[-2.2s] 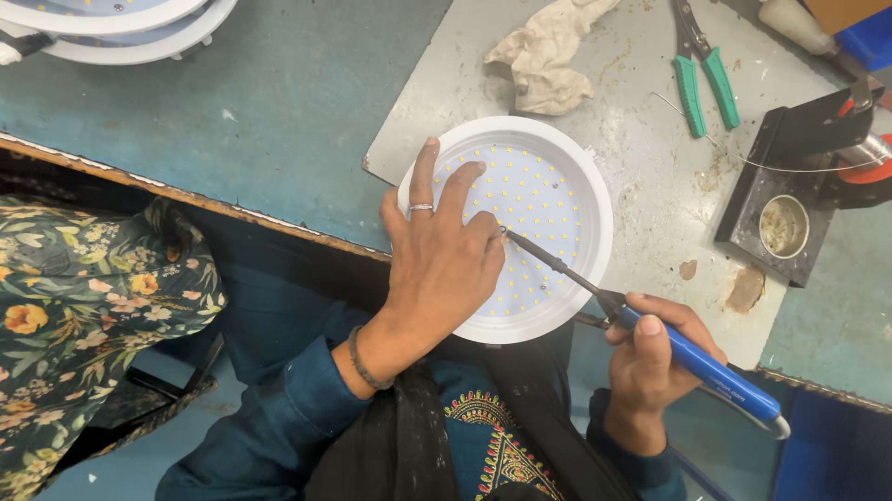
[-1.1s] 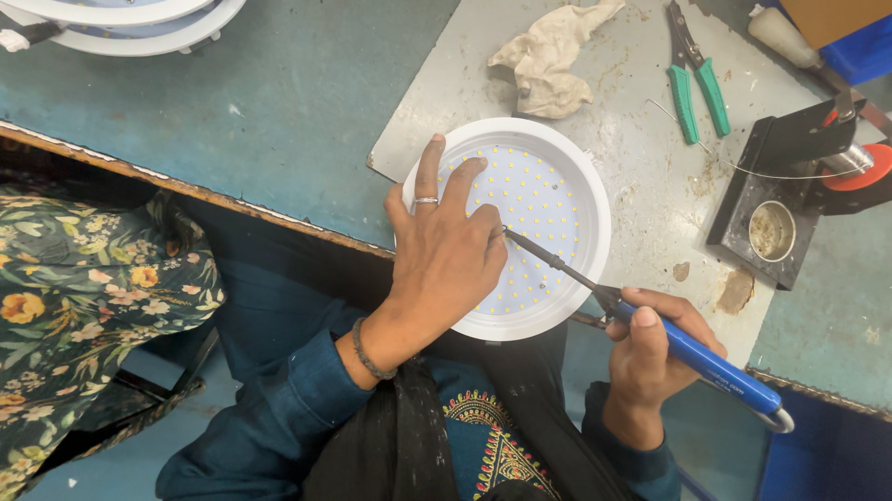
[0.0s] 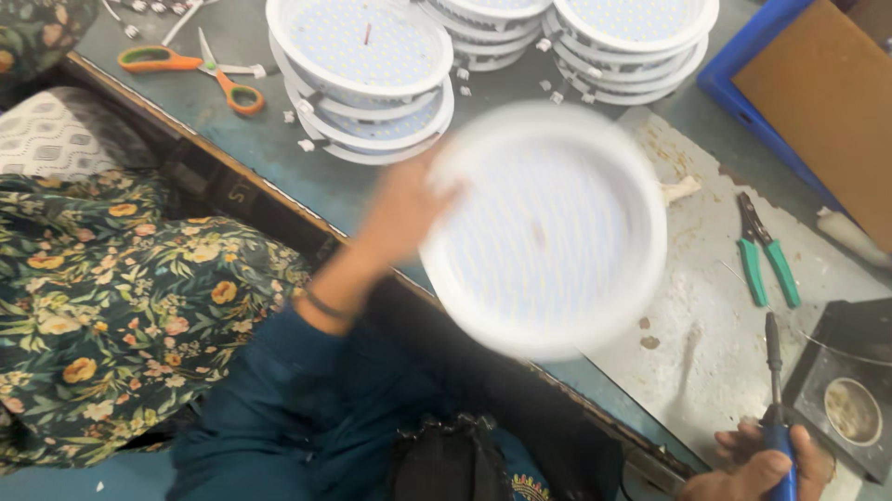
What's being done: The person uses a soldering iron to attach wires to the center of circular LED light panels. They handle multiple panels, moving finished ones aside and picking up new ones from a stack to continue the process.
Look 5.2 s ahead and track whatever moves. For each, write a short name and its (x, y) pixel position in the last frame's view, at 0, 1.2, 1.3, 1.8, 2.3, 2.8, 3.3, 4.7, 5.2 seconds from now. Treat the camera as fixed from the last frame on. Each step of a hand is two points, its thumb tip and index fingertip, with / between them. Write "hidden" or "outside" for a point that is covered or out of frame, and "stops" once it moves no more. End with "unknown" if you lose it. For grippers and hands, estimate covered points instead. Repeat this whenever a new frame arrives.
blue soldering iron: (776, 424) (747, 430) (744, 433) (750, 449) (740, 443) (739, 450) (747, 463) outside (891, 417)
round white LED panel: (634, 11) (634, 11) (634, 11) (634, 11) (631, 14) (638, 2) (690, 22) (718, 438) (709, 428)
round white LED panel: (630, 53) (630, 53) (630, 53) (630, 53) (633, 31) (636, 22) (653, 106) hidden hidden
round white LED panel: (630, 75) (630, 75) (630, 75) (630, 75) (630, 53) (632, 46) (646, 137) hidden hidden
right hand: (778, 454)/(794, 432) (721, 428)/(745, 419) (721, 429)/(745, 420) (715, 452)/(748, 441) (711, 443)/(742, 434) (709, 450)/(742, 444) (715, 461)/(752, 452) (766, 438)/outside (768, 418)/outside

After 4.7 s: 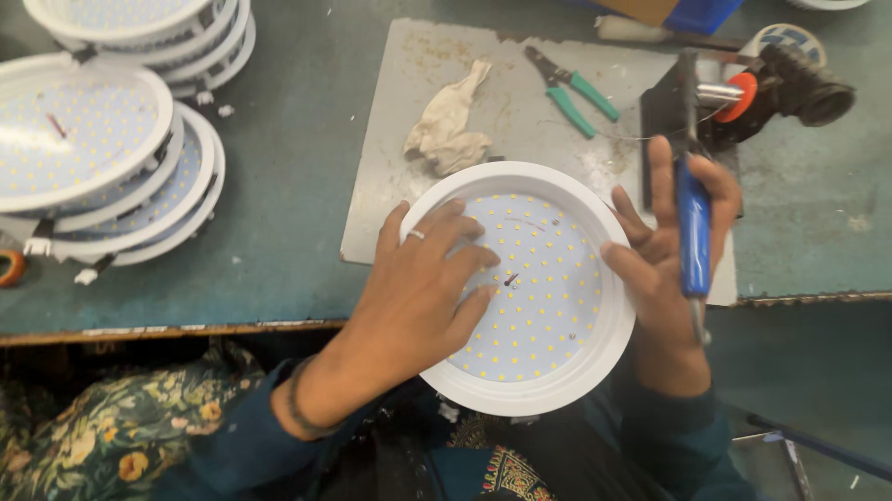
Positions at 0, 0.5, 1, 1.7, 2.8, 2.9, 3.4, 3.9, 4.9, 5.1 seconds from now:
blue soldering iron: (691, 195) (663, 170) (656, 171) (651, 168) (680, 172) (709, 186) (784, 340) (716, 311) (724, 309) (726, 314)
round white LED panel: (511, 285) (514, 283) (510, 282) (505, 282) (496, 280) (494, 279) (484, 284) stops
left hand: (487, 297)/(489, 268) (502, 283)/(498, 277) (488, 287)/(499, 281) (501, 304)/(504, 300) (487, 292)/(482, 292) (487, 293)/(482, 293) (482, 293)/(477, 293) stops
right hand: (602, 249)/(686, 179) (599, 232)/(665, 150) (596, 234)/(658, 153) (590, 233)/(654, 150) (603, 231)/(689, 166) (647, 230)/(724, 176) (804, 335)/(843, 323) (726, 297)/(773, 270) (737, 303)/(780, 275) (736, 309)/(765, 283)

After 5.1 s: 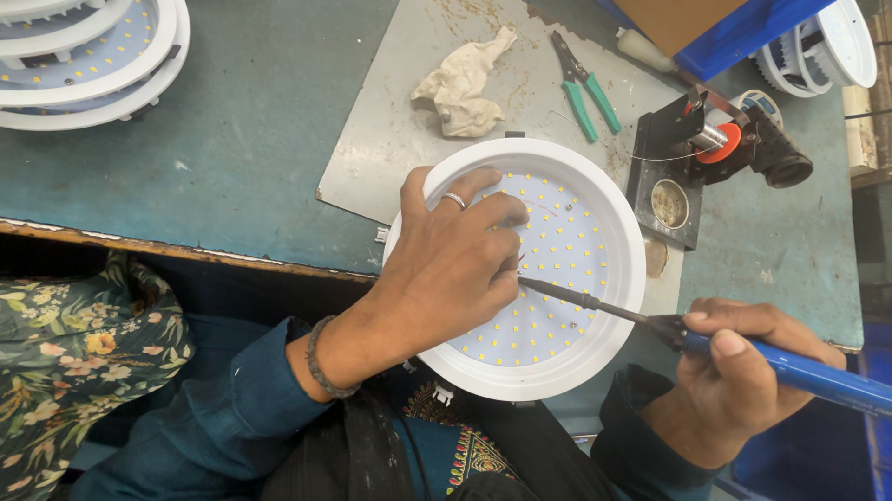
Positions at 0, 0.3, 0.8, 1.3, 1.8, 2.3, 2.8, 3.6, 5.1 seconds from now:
blue soldering iron: (718, 345) (719, 339) (741, 329) (681, 249) (705, 303) (663, 284) (667, 309) (665, 313) (665, 343)
round white LED panel: (514, 269) (514, 268) (514, 268) (522, 289) (550, 291) (525, 305) (550, 295) (555, 300) (521, 304)
left hand: (506, 271)/(498, 270) (507, 270)/(500, 269) (506, 269)/(498, 271) (499, 300)/(507, 270) (424, 266)/(469, 223) (520, 209)/(554, 158) (500, 303)/(504, 298) (502, 300)/(496, 296) (487, 295)/(471, 296)
right hand: (734, 344)/(757, 326) (737, 334)/(778, 320) (772, 331)/(769, 307) (699, 307)/(688, 255) (684, 363)/(696, 314) (658, 342)/(660, 290) (643, 373)/(658, 329) (644, 383)/(656, 338) (679, 344)/(707, 326)

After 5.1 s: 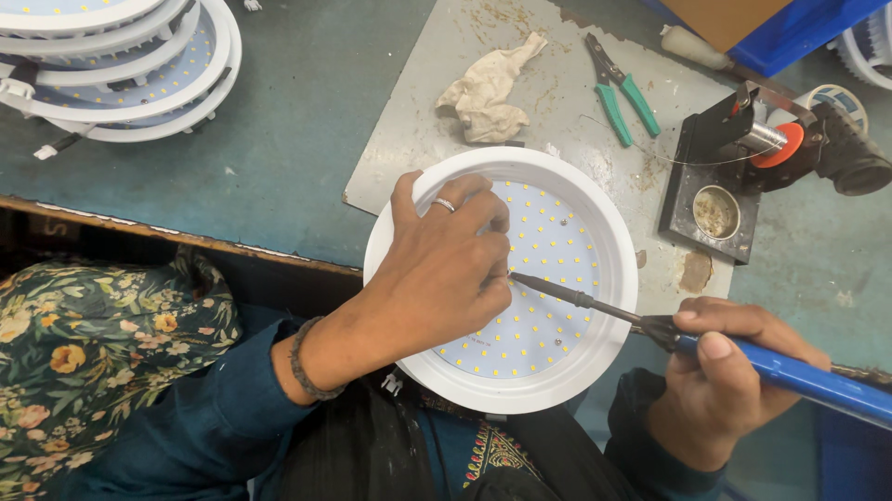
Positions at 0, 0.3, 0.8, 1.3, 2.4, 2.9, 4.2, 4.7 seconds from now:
blue soldering iron: (704, 345) (701, 343) (708, 349) (715, 341) (652, 277) (646, 289) (684, 272) (683, 288)
round white LED panel: (502, 278) (499, 279) (496, 282) (496, 281) (357, 2) (373, 4) stops
round white LED panel: hidden hidden hidden hidden (486, 282) (501, 286) (523, 291) (522, 293)
left hand: (497, 280)/(483, 281) (492, 285)/(479, 289) (488, 285)/(475, 289) (489, 276)/(483, 268) (327, 30)/(294, 3) (476, 275)/(498, 250) (501, 318)/(523, 270) (497, 311)/(507, 275)
right hand: (718, 346)/(756, 329) (711, 338)/(768, 315) (734, 340)/(783, 317) (746, 348)/(763, 330) (630, 327)/(651, 279) (574, 318)/(637, 279) (598, 309)/(684, 264) (602, 339)/(684, 295)

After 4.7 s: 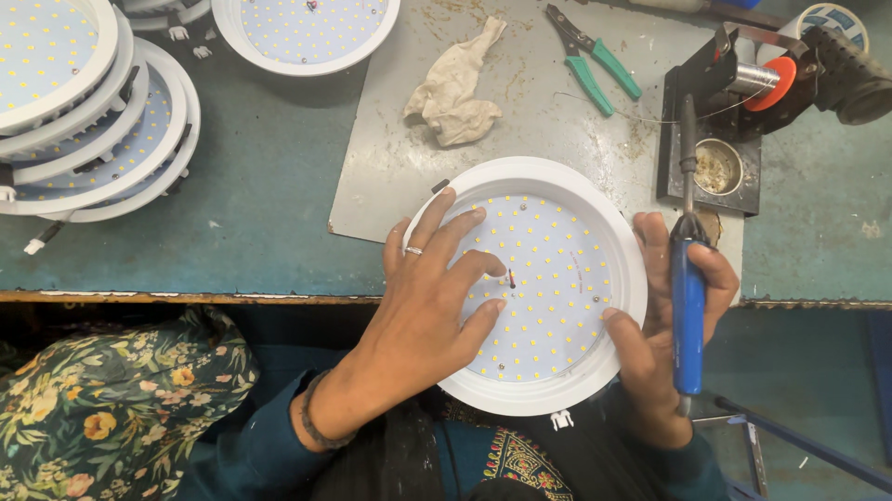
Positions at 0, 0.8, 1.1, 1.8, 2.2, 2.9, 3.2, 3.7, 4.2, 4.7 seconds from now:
blue soldering iron: (689, 250) (730, 239) (691, 292) (712, 214) (713, 211) (701, 211) (692, 206) (687, 205) (685, 204) (720, 232)
round white LED panel: (519, 284) (505, 280) (526, 295) (542, 281) (543, 282) (537, 282) stops
left hand: (495, 307)/(497, 270) (427, 228)/(436, 174) (435, 344)/(424, 273) (523, 289)/(531, 284) (511, 294)/(532, 291) (520, 295)/(535, 282) (530, 299)/(530, 290) (520, 294)/(525, 285) (522, 285)/(520, 280) (516, 288)/(514, 284)
right hand: (613, 315)/(688, 259) (630, 284)/(726, 246) (597, 336)/(689, 295) (626, 275)/(694, 215) (628, 275)/(694, 212) (624, 275)/(690, 212) (622, 274)/(686, 210) (622, 272)/(687, 209) (622, 274)/(685, 210) (688, 263)/(738, 224)

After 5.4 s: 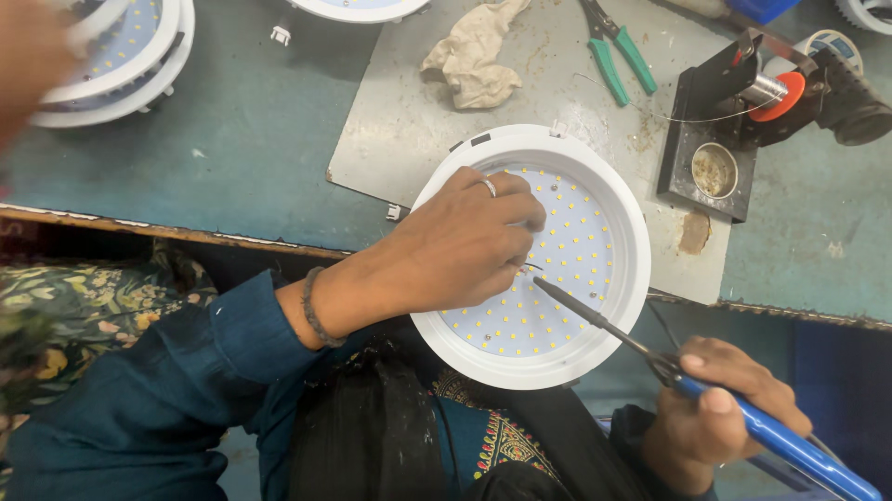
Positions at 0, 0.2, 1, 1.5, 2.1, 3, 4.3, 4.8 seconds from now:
blue soldering iron: (704, 392) (696, 384) (706, 388) (693, 380) outside outside stops
green-handled wire stripper: (610, 39) (610, 39) (610, 39) (610, 39) (610, 39) (610, 39) (744, 310) (720, 384)
round white LED panel: (530, 262) (529, 259) (523, 261) (521, 259) (517, 264) (526, 280) (518, 269) (526, 284)
left hand: (507, 267)/(505, 264) (508, 265)/(510, 260) (503, 260)/(508, 258) (503, 260)/(507, 256) (499, 268)/(500, 264) (531, 286)/(524, 279) (520, 271)/(514, 266) (533, 281)/(526, 272)
right hand: (724, 393)/(731, 374) (714, 378)/(724, 360) (734, 387)/(749, 368) (717, 380)/(724, 362) outside (751, 180)/(759, 151) (739, 351)/(703, 282) (730, 438)/(693, 323)

